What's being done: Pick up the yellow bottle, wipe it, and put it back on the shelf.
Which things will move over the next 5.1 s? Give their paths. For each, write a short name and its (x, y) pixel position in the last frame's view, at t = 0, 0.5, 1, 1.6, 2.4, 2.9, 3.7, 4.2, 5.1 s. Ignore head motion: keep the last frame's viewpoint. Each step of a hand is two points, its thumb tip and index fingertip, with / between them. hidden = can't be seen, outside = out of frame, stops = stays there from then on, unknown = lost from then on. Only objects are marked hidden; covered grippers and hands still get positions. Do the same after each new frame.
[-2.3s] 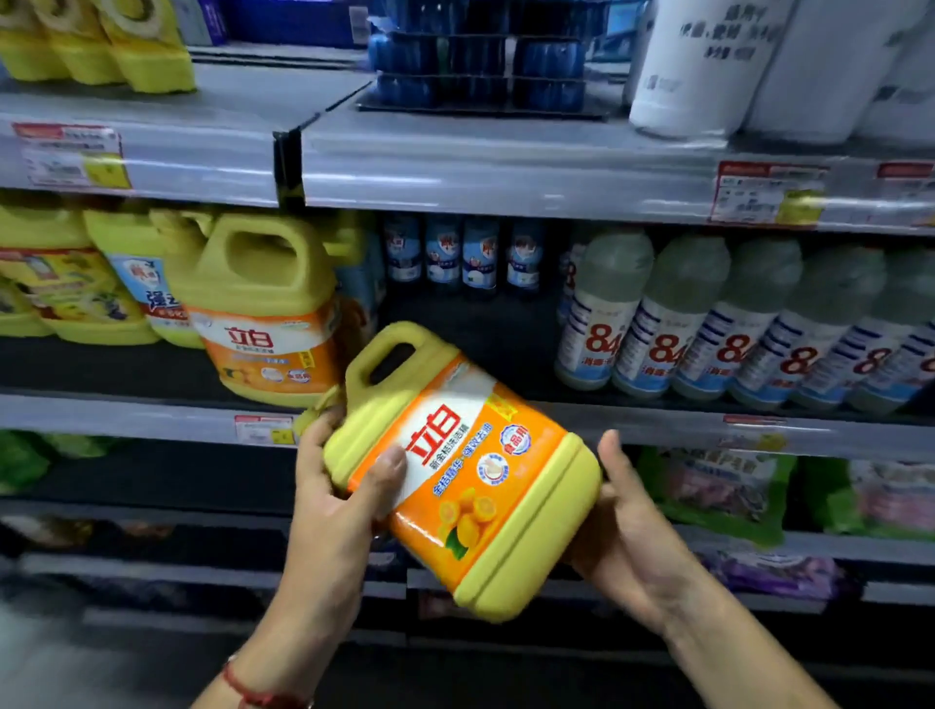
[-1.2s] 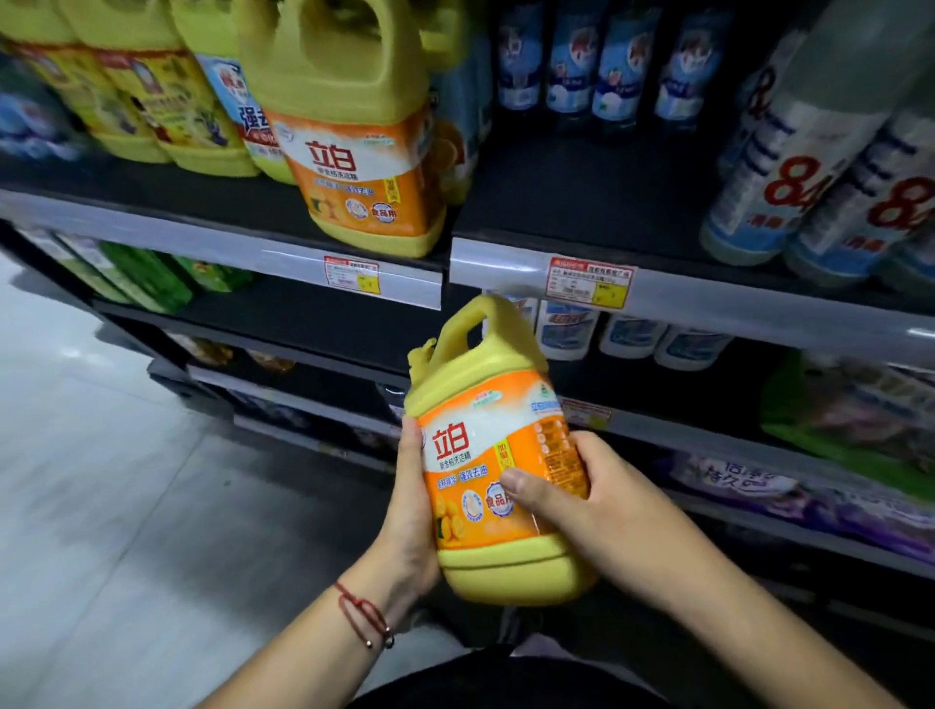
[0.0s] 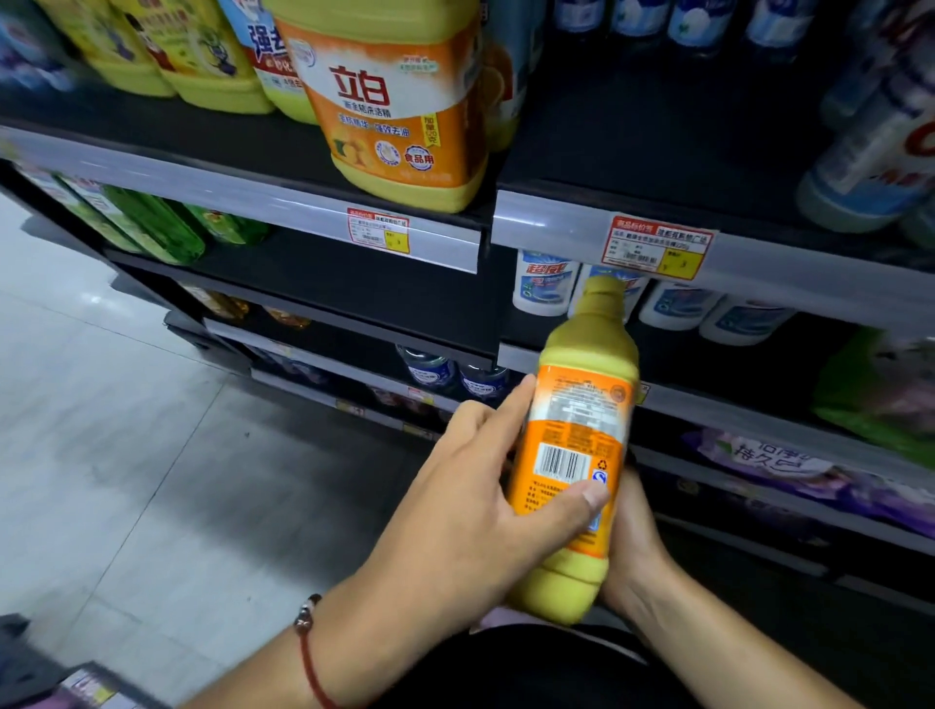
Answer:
yellow detergent jug with orange label: (574, 453) (465, 428) (199, 329) (132, 135) (225, 24) (230, 35) stops
left hand: (608, 500)/(561, 366) (453, 445)/(443, 382) (171, 356)/(197, 330) (100, 163)/(107, 133) (193, 72)/(172, 14) (173, 141)/(176, 100) (79, 310)/(77, 245) (26, 240)/(35, 213) outside
right hand: (593, 440)/(539, 458) (533, 403)/(486, 414) (213, 338)/(273, 307) (117, 122)/(205, 133) (212, 127)/(299, 59) (183, 205)/(232, 139) (90, 301)/(105, 210) (14, 230)/(34, 161) outside/(34, 64)

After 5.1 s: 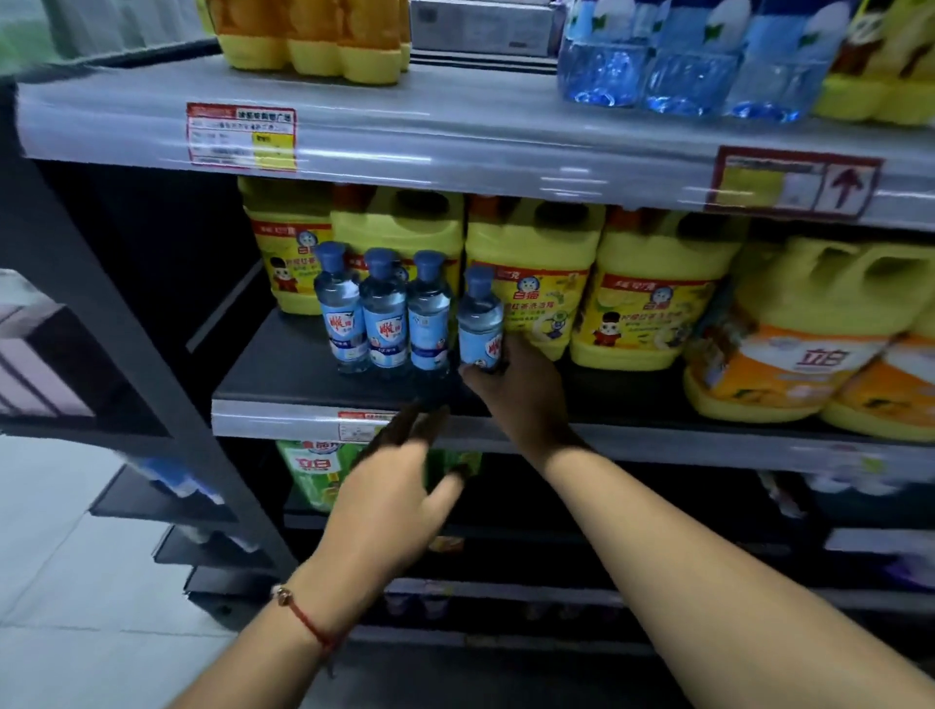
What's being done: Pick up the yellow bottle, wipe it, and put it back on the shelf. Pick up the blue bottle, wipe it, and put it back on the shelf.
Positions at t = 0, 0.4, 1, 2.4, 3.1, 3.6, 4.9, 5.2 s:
small blue bottle: (481, 322) (542, 396) (813, 693) outside outside outside hidden hidden
left hand: (460, 465)/(444, 395) (534, 455)/(498, 398) (773, 616)/(790, 641) outside outside outside (523, 635)/(454, 569) (463, 534)/(413, 485)
right hand: (459, 370)/(480, 353) (502, 446)/(536, 417) outside/(812, 701) outside outside outside (561, 609)/(529, 503) (460, 450)/(468, 388)

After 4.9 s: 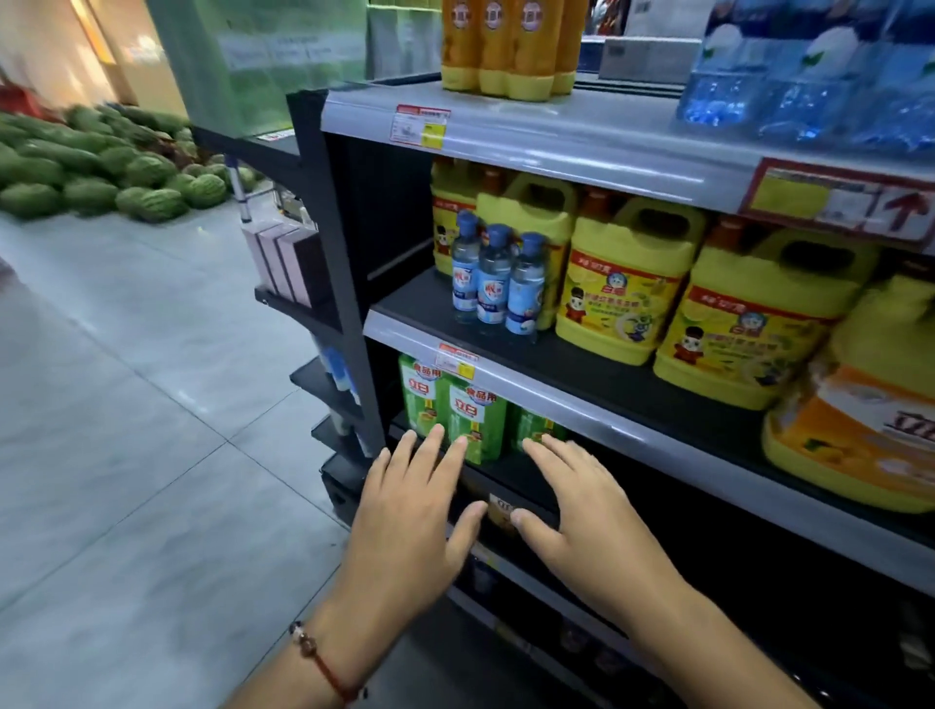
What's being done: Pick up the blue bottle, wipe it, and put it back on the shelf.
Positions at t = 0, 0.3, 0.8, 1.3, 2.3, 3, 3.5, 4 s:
small blue bottle: (526, 288) (526, 288) (527, 285) (383, 332) (320, 513) (337, 688) outside hidden
left hand: (477, 505)/(455, 452) (471, 431)/(456, 392) (462, 372)/(465, 325) (381, 302)/(428, 344) (367, 498)/(387, 539) outside/(467, 671) outside outside
right hand: (510, 499)/(522, 423) (498, 380)/(527, 344) (499, 315)/(528, 316) (374, 381)/(412, 361) (301, 546)/(343, 550) (317, 706)/(377, 656) outside unknown

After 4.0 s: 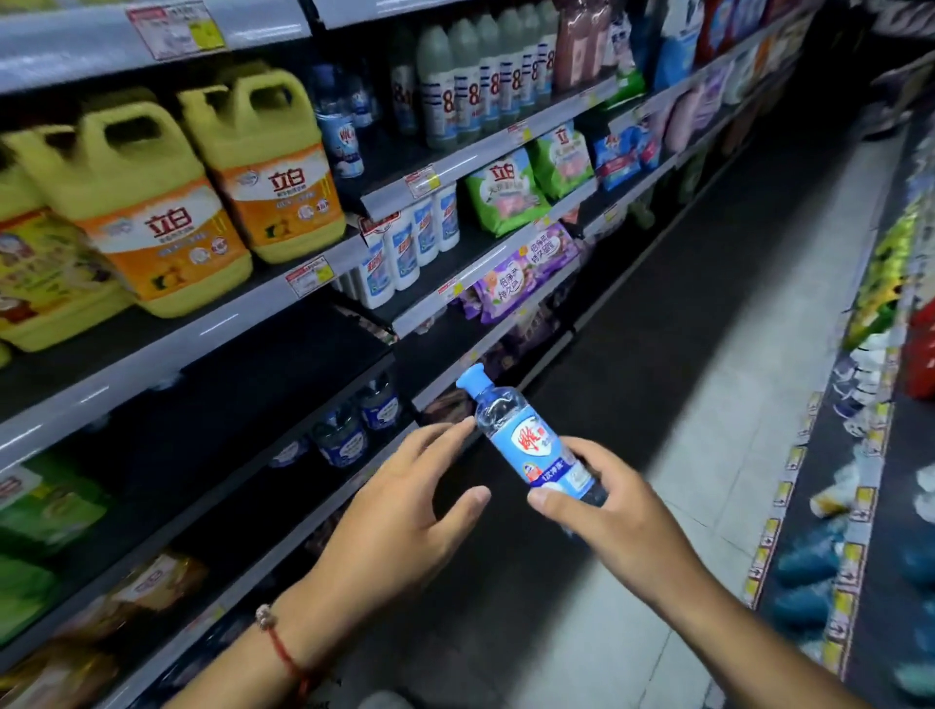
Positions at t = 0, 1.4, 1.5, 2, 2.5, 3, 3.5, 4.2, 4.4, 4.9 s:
small blue bottle: (533, 446) (367, 119) stops
left hand: (488, 490)/(476, 409) (383, 240)/(357, 220) (388, 232)/(356, 217) (392, 265)/(352, 259) (227, 430)/(165, 435) outside outside outside outside outside
right hand: (532, 497)/(538, 457) (369, 157)/(369, 138) (368, 160)/(367, 141) (404, 208)/(381, 175) (263, 389)/(191, 342) outside outside outside outside outside

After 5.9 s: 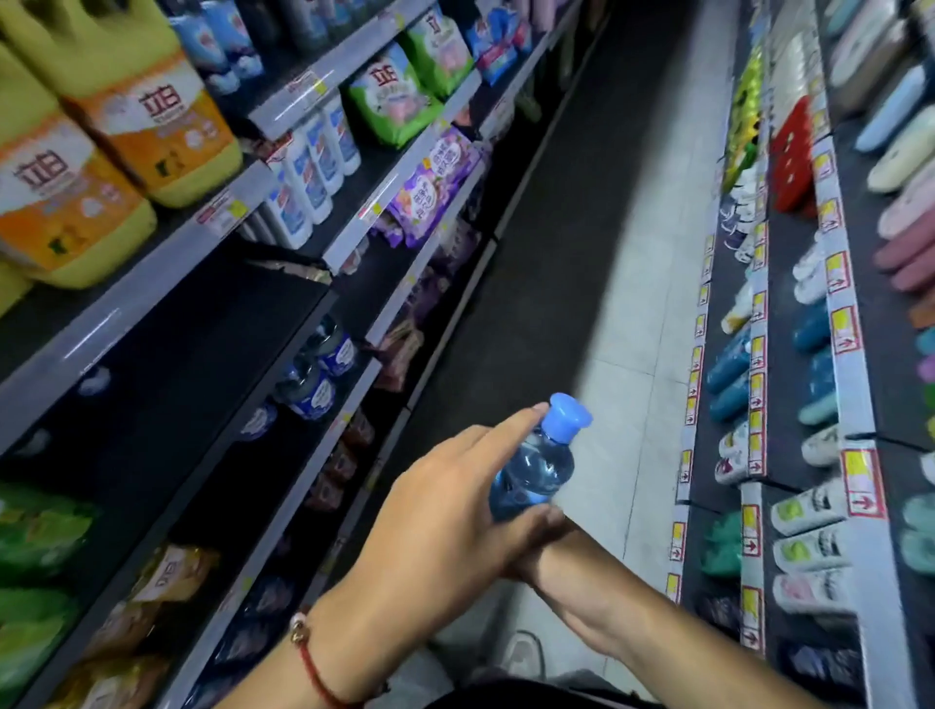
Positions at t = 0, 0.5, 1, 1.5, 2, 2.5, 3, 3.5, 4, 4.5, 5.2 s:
small blue bottle: (529, 471) (484, 293) (382, 144) (341, 58) outside (245, 12) (256, 9) stops
left hand: (569, 518)/(551, 395) (477, 300)/(468, 274) (377, 144)/(373, 140) (319, 65)/(296, 61) (323, 116)/(285, 102) (333, 116)/(291, 99) (331, 141)/(290, 120) (305, 192)/(249, 205) (161, 378)/(79, 411) outside outside
right hand: (477, 548)/(446, 510) (483, 339)/(490, 316) (394, 184)/(400, 167) (349, 80)/(342, 92) (273, 36)/(266, 17) (266, 54)/(253, 35) (332, 73)/(318, 67) (305, 156)/(249, 128) (166, 345)/(62, 322) outside outside

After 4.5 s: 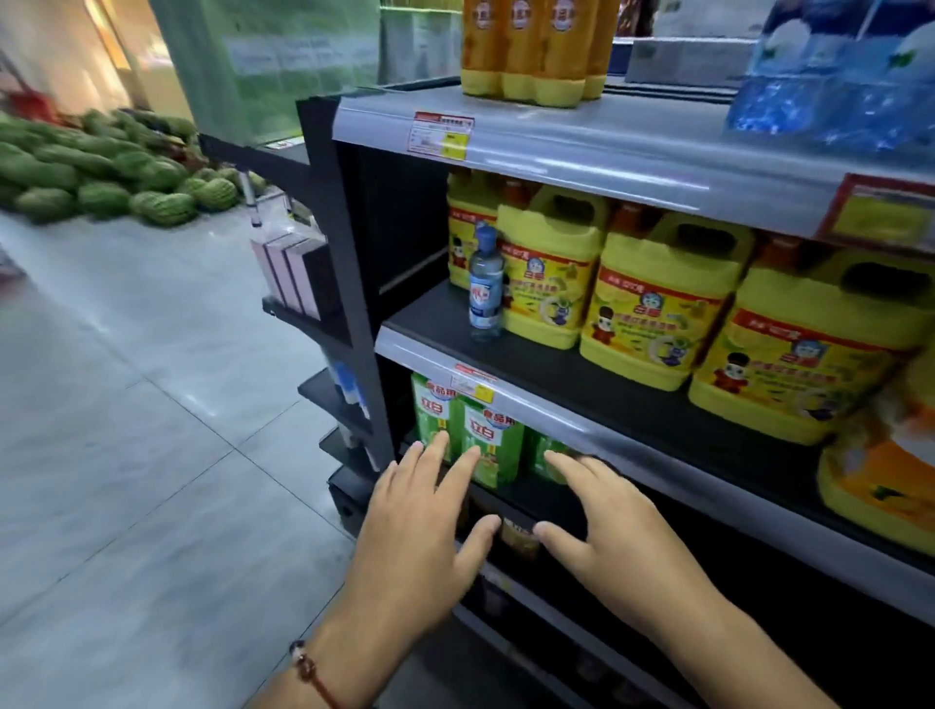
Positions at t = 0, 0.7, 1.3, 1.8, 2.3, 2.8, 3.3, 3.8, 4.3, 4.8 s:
small blue bottle: (486, 284) (483, 287) (421, 332) (346, 475) (412, 673) outside outside outside outside outside
left hand: (492, 519)/(470, 459) (488, 321)/(475, 285) (418, 356)/(426, 337) (359, 413)/(391, 466) outside/(468, 628) unknown
right hand: (530, 515)/(542, 439) (466, 408)/(472, 372) (397, 375)/(420, 343) (306, 493)/(339, 482) (349, 675)/(384, 635) outside unknown

